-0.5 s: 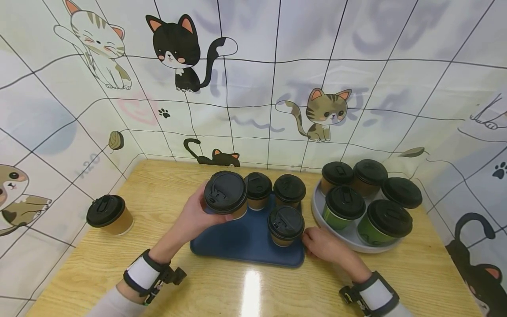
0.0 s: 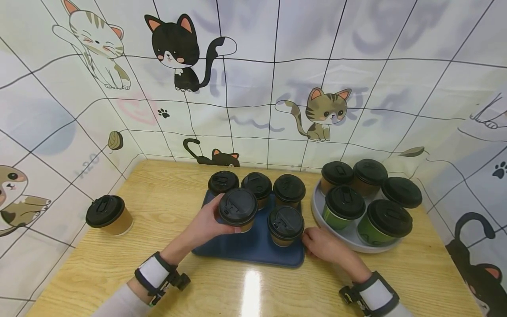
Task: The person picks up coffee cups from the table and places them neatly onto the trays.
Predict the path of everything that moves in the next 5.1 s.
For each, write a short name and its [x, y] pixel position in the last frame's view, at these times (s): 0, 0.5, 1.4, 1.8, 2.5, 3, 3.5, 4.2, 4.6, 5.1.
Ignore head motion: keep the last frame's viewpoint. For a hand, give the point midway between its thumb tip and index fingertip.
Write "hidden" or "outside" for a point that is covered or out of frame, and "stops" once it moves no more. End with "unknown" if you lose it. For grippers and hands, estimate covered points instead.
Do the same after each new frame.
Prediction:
brown paper coffee cup with black lid: [238, 210] [245, 218] stops
left hand: [243, 214] [248, 221] [249, 222] [230, 217] [155, 190] [96, 198] [83, 212] [100, 216] [110, 213] [111, 211]

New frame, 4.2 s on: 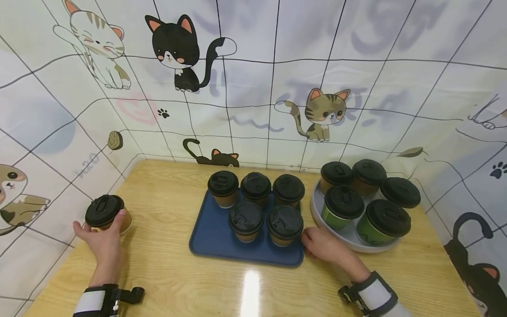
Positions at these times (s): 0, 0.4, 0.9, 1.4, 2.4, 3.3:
brown paper coffee cup with black lid: [109, 215] [108, 215] [105, 215] [103, 208] [161, 202] [197, 212]
left hand: [100, 215] [109, 212] [111, 211] [110, 203] [167, 202] [202, 214]

